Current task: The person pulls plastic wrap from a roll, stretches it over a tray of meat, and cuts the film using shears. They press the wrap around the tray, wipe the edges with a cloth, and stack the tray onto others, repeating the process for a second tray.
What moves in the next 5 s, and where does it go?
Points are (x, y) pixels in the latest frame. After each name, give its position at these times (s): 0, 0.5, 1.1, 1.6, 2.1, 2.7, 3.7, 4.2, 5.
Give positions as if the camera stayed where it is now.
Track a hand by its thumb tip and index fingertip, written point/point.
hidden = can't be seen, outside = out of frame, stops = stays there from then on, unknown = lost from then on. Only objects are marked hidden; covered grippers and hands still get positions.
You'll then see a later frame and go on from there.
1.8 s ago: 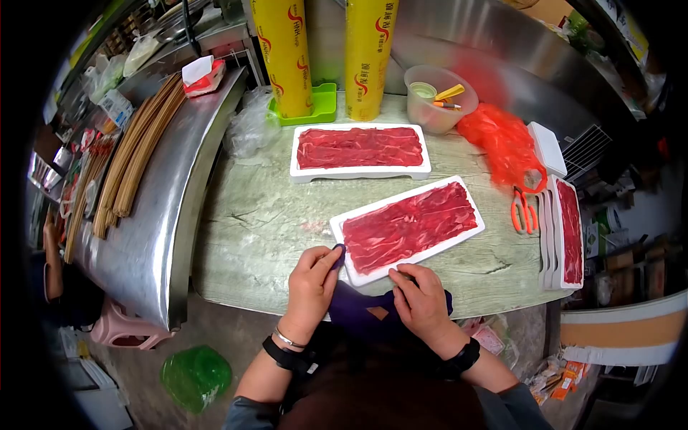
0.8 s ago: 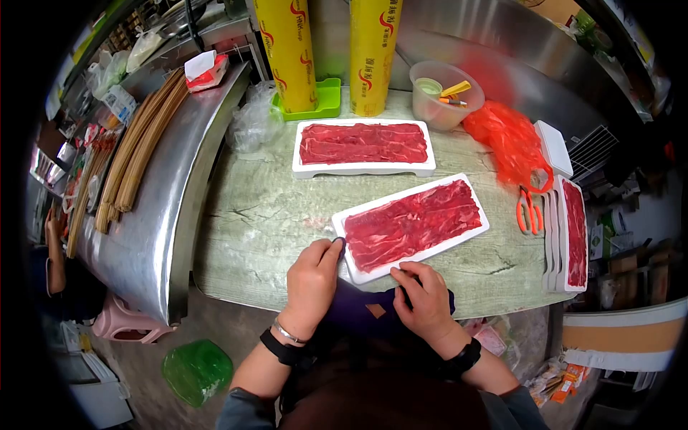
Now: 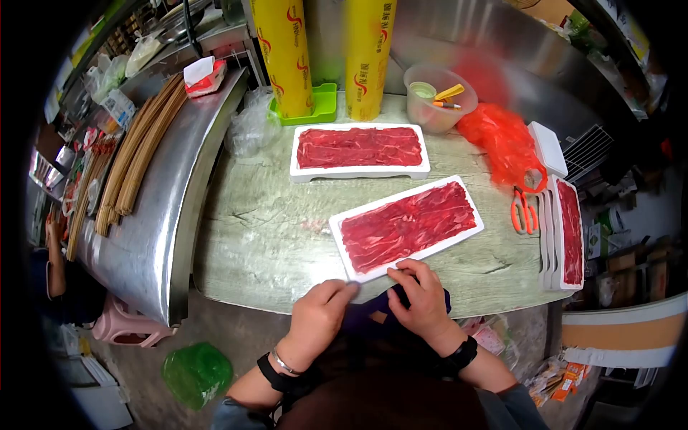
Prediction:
white tray of sliced meat: (407, 227) (448, 241) (410, 223) (391, 212) stops
purple cloth: (371, 312) (414, 311) (521, 232) stops
yellow roll of plastic wrap: (283, 48) (283, 48) (283, 48) (283, 48) (283, 48) (283, 48) (263, 35) (223, 196) (379, 338)
left hand: (342, 301)/(355, 286) (422, 372)/(442, 334) (353, 275)/(347, 200) unknown
right hand: (391, 294)/(392, 271) (447, 322)/(442, 304) (485, 282)/(499, 261) (466, 278)/(466, 271) (462, 278)/(460, 272) (465, 280)/(464, 273) (465, 285)/(463, 278) (499, 279)/(493, 255) (502, 286)/(498, 272)

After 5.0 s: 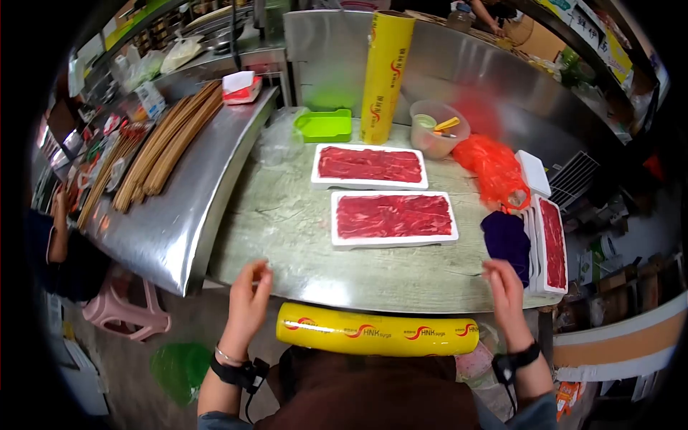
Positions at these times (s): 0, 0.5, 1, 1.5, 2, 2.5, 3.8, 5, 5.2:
white tray of sliced meat: (393, 217) (389, 229) (394, 253) stops
yellow roll of plastic wrap: (376, 332) (376, 332) (376, 332) (377, 339) (375, 334) (373, 334) (519, 303) (382, 332) (382, 333)
left hand: (276, 278)/(271, 264) (319, 249)/(314, 210) (284, 288)/(281, 270) (277, 303)/(283, 320) (274, 302)/(284, 317) (277, 308)/(274, 311) (306, 304)/(306, 262) (301, 322)/(302, 313) (300, 322)/(302, 313)
right hand: (488, 275)/(484, 265) (454, 241)/(457, 229) (487, 303)/(491, 293) (473, 317)/(460, 327) (462, 331)/(466, 319) (458, 339)/(459, 328) (578, 294)/(594, 287) (461, 326)/(465, 321) (461, 327)/(466, 321)

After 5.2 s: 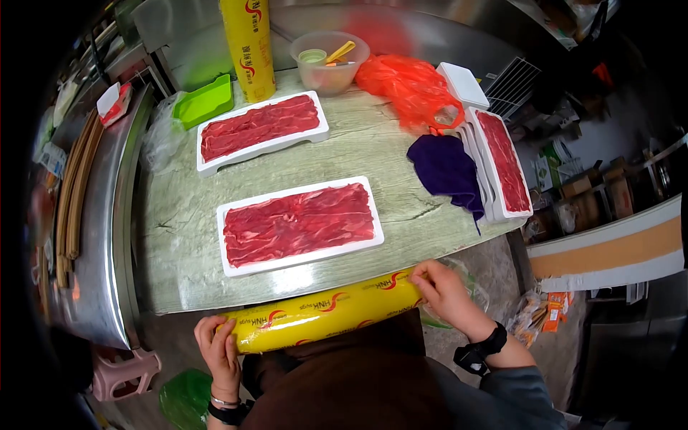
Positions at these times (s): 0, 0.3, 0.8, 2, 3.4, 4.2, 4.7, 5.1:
white tray of sliced meat: (299, 225) (299, 225) (299, 225) (299, 225) (299, 225) (299, 259) (308, 271) (305, 275)
left hand: (232, 335)/(231, 324) (242, 340)/(230, 323) (258, 353)/(242, 331) (232, 367)/(225, 360) (221, 202)/(222, 213) (224, 211)/(227, 222) (230, 223)/(232, 233) (227, 252)/(235, 250)
right hand: (411, 288)/(415, 280) (404, 308)/(405, 300) (416, 336)/(411, 328) (419, 332)/(416, 322) (361, 172)/(371, 184) (376, 187)/(381, 198) (377, 206)/(383, 216) (381, 223)/(382, 222)

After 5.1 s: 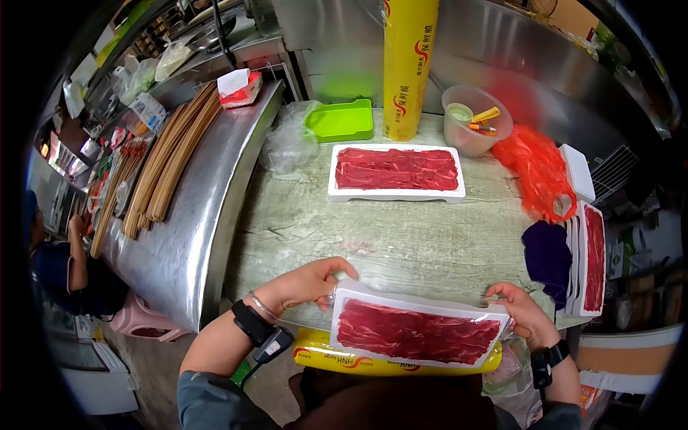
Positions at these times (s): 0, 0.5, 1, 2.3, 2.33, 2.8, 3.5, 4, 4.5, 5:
white tray of sliced meat: (417, 330) (411, 330) (404, 331) (407, 329) (407, 329) (426, 338) (414, 346) (396, 375) (389, 380) (398, 401)
left hand: (346, 287)/(353, 286) (330, 281)/(346, 285) (324, 275)/(338, 286) (329, 272)/(337, 290) (330, 272)/(338, 290) (323, 278)/(331, 292) (327, 283)/(343, 290) (352, 340)/(370, 335) (363, 359)/(377, 354) (319, 344)/(319, 296)
right hand: (489, 298)/(489, 297) (509, 306)/(496, 306) (510, 302)/(495, 305) (513, 313)/(498, 305) (514, 313)/(498, 305) (508, 320)/(499, 314) (514, 306)/(499, 312) (512, 309)/(493, 312) (502, 314)/(482, 322) (499, 319)/(480, 323)

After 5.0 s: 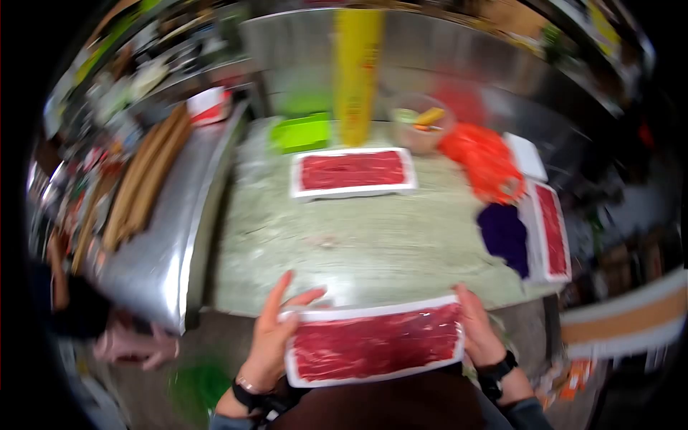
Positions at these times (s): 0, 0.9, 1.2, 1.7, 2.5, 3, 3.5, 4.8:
white tray of sliced meat: (374, 343) (358, 339) (358, 339) (358, 339) (365, 334) (369, 335) (375, 336) (388, 348)
left hand: (297, 312)/(293, 275) (269, 308)/(282, 293) (270, 305)/(284, 294) (267, 306)/(280, 297) (290, 319)/(289, 296) (276, 307)/(287, 304) (291, 310)/(294, 308) (294, 306)/(306, 305)
right hand: (461, 284)/(445, 291) (463, 306)/(459, 283) (452, 295)/(450, 282) (482, 264)/(474, 264) (471, 292)/(467, 294) (473, 286)/(465, 292) (465, 293)/(469, 292) (438, 330)/(427, 315)

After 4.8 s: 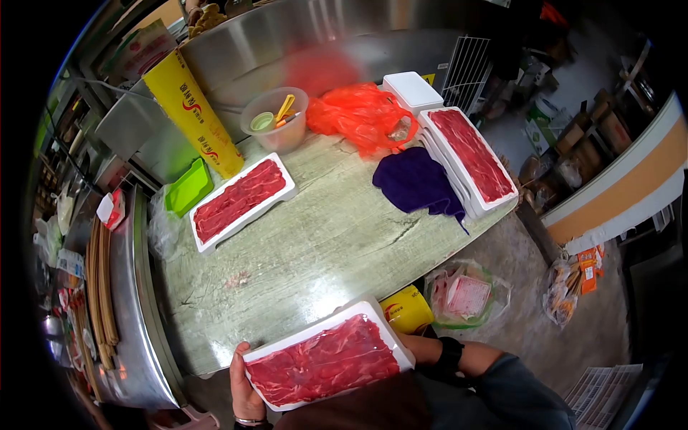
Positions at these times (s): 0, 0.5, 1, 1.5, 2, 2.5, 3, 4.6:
white tray of sliced meat: (325, 359) (322, 356) (312, 364) (297, 369) (302, 369) (304, 369) (317, 359) (308, 333)
left hand: (234, 351)/(246, 345) (232, 352)/(243, 347) (239, 349)/(248, 342) (224, 358)/(246, 341) (245, 378)/(265, 373) (229, 365)/(225, 329) (235, 364)/(244, 348) (229, 364)/(237, 349)
right hand: (356, 328)/(339, 317) (379, 279)/(368, 270) (337, 311)/(340, 305) (339, 318)/(357, 320) (340, 317)/(356, 319) (335, 323)/(351, 321) (336, 294)/(346, 287) (417, 218)/(418, 187)

